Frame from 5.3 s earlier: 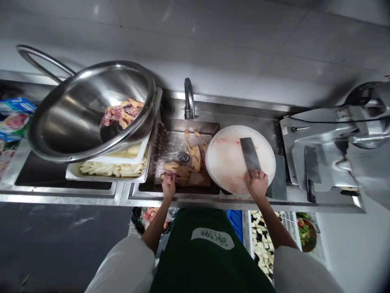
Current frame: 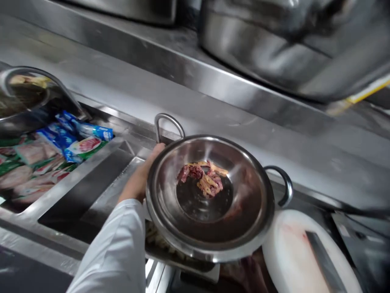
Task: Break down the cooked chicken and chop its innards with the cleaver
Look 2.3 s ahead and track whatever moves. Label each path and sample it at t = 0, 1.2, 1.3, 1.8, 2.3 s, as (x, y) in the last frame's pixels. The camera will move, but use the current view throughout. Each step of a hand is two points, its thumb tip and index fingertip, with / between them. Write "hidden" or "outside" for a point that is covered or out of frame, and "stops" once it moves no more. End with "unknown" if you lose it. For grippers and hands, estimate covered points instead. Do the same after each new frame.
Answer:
long pink chicken neck: hidden (278, 262) (290, 275) (288, 270) (277, 243)
curved pink chicken neck: hidden (278, 257) (288, 270) (286, 265) (273, 241)

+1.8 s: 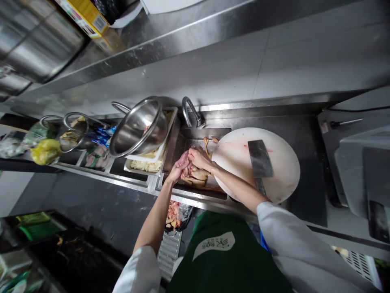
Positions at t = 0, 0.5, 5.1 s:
steel cleaver: (260, 163) (260, 163) (217, 153)
long pink chicken neck: (185, 164) (185, 153) hidden
curved pink chicken neck: (183, 162) (181, 152) hidden
steel faucet handle: (203, 125) (203, 126) (189, 128)
left hand: (190, 161)/(192, 154) (186, 151)/(187, 147) unknown
right hand: (190, 154)/(190, 155) (201, 130)/(201, 128) (214, 161)/(212, 164)

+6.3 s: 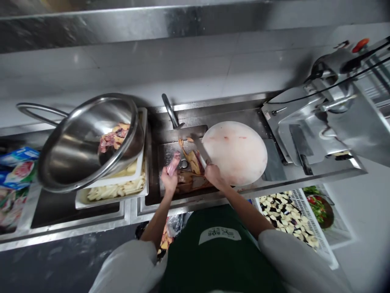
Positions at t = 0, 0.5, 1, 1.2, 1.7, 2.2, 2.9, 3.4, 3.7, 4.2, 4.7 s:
steel cleaver: (202, 152) (251, 165) (209, 160) (251, 158) (266, 158) (266, 157) (265, 155) (219, 153) (216, 147) (224, 159) (210, 161)
long pink chicken neck: (174, 164) (156, 199) (155, 196) (186, 167) (237, 143) (235, 144) (230, 156) (214, 174) stops
curved pink chicken neck: (172, 164) (153, 200) (153, 198) (185, 168) (238, 137) (235, 136) (229, 141) stops
left hand: (176, 170)/(173, 169) (158, 198)/(155, 198) (160, 199)/(155, 198) (187, 169)/(182, 166) (231, 150)/(230, 142) (229, 144)/(225, 141) (227, 163)/(226, 159) (211, 181)/(204, 179) (210, 181)/(204, 179) (209, 178)/(203, 176) (212, 178)/(206, 177)
right hand: (208, 167)/(207, 162) (248, 184)/(248, 184) (214, 176)/(213, 172) (253, 174)/(251, 175) (273, 176)/(268, 177) unknown

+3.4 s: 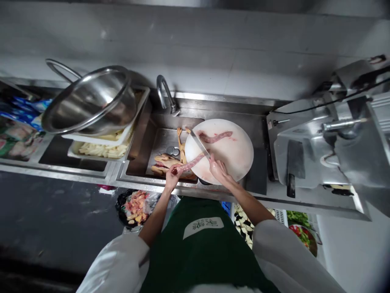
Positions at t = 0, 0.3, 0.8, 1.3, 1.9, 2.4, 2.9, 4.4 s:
steel cleaver: (200, 146) (198, 138) (206, 154) (190, 150) (191, 150) (211, 149) (201, 150) (209, 158)
long pink chicken neck: (191, 164) (192, 163) (190, 162) (190, 163) (187, 163) (201, 162) (198, 165) (207, 170)
left hand: (184, 169)/(180, 166) (183, 169)/(180, 166) (183, 165)/(180, 163) (186, 167)/(182, 165) (184, 167)/(180, 165) (201, 163)/(199, 162) (193, 165)/(193, 165) (207, 168)/(209, 169)
right hand: (211, 161)/(212, 158) (208, 153)/(211, 150) (214, 166)/(215, 164) (199, 164)/(201, 161) (200, 163)/(202, 160) (217, 166)/(219, 165) (210, 163)/(212, 162) (213, 178)/(214, 175)

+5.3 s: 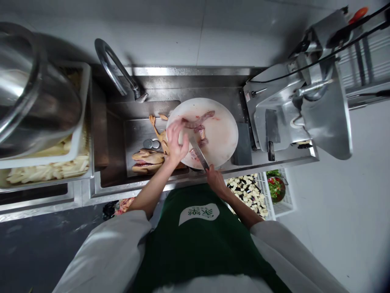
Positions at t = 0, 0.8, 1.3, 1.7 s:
left hand: (189, 135)/(186, 125) (237, 144)/(247, 122) (226, 130)/(227, 117) (196, 157)/(196, 157)

